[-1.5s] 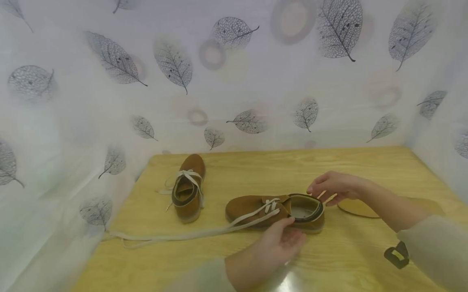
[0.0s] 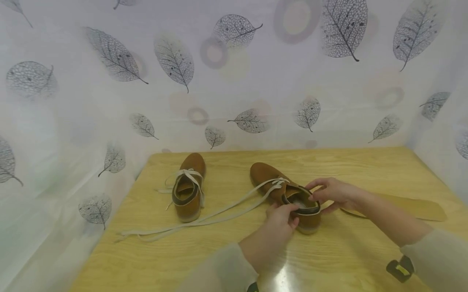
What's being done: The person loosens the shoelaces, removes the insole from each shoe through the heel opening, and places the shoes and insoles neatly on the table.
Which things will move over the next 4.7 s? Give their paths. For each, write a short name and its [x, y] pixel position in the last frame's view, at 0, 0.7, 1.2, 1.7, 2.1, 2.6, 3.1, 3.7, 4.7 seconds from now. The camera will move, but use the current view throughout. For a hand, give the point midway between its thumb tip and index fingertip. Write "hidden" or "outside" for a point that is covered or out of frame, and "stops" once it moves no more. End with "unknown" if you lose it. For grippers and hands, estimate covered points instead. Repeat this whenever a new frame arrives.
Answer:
brown leather shoe: [287, 197] [301, 187] [309, 177] [312, 176] [317, 177] stops
left hand: [290, 204] [299, 192] [308, 180] [310, 178] [315, 179] [316, 179] [306, 180] [270, 177] [200, 168]
right hand: [308, 195] [320, 188] [326, 179] [330, 179] [335, 180] [338, 179] [337, 176] [320, 174] [272, 174]

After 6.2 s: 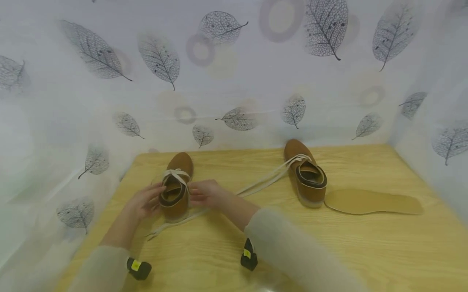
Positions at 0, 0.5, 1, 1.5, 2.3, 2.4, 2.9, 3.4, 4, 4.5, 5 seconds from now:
brown leather shoe: [176, 187] [180, 186] [185, 189] [193, 191] [202, 195] [203, 195] [209, 198] [214, 199] [218, 198] [222, 199] [225, 200]
white shoelace: [176, 174] [179, 174] [184, 175] [191, 177] [198, 181] [198, 181] [203, 183] [208, 184] [212, 187] [216, 190] [220, 190]
left hand: [167, 186] [169, 188] [174, 190] [181, 193] [191, 197] [191, 198] [198, 199] [204, 202] [211, 206] [220, 208] [224, 207]
right hand: [189, 187] [186, 191] [194, 193] [202, 195] [214, 197] [215, 198] [221, 201] [229, 204] [241, 206] [243, 208] [249, 208]

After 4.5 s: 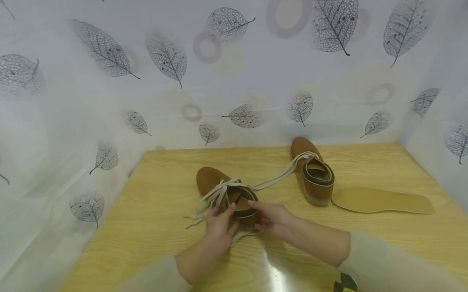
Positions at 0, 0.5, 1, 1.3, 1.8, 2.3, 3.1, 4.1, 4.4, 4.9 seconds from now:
brown leather shoe: [228, 196] [232, 197] [233, 197] [233, 198] [233, 198] [234, 199] [242, 203] [256, 207] stops
white shoelace: [222, 187] [227, 187] [227, 185] [228, 185] [229, 185] [228, 188] [235, 194] [253, 201] [256, 201] [253, 205]
left hand: [226, 205] [230, 204] [228, 188] [234, 188] [234, 185] [230, 192] [233, 196] [251, 202] [248, 197] [239, 199]
right hand: [249, 206] [255, 205] [256, 205] [256, 205] [255, 207] [259, 205] [275, 200] [294, 198] stops

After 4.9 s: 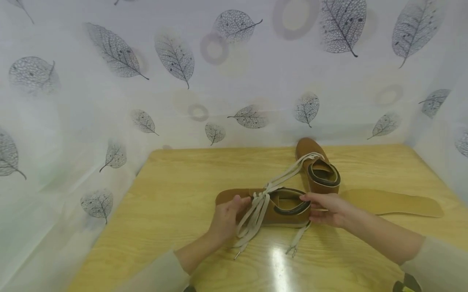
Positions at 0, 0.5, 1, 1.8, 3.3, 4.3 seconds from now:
white shoelace: [258, 204] [261, 203] [264, 204] [260, 208] [254, 199] [251, 198]
left hand: [245, 199] [257, 201] [270, 206] [269, 232] [220, 193] [197, 195]

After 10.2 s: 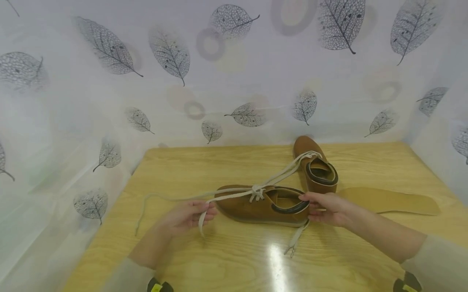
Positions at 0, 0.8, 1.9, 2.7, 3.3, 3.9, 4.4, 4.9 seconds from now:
white shoelace: [241, 193] [223, 191] [225, 192] stops
left hand: [212, 207] [156, 192] unknown

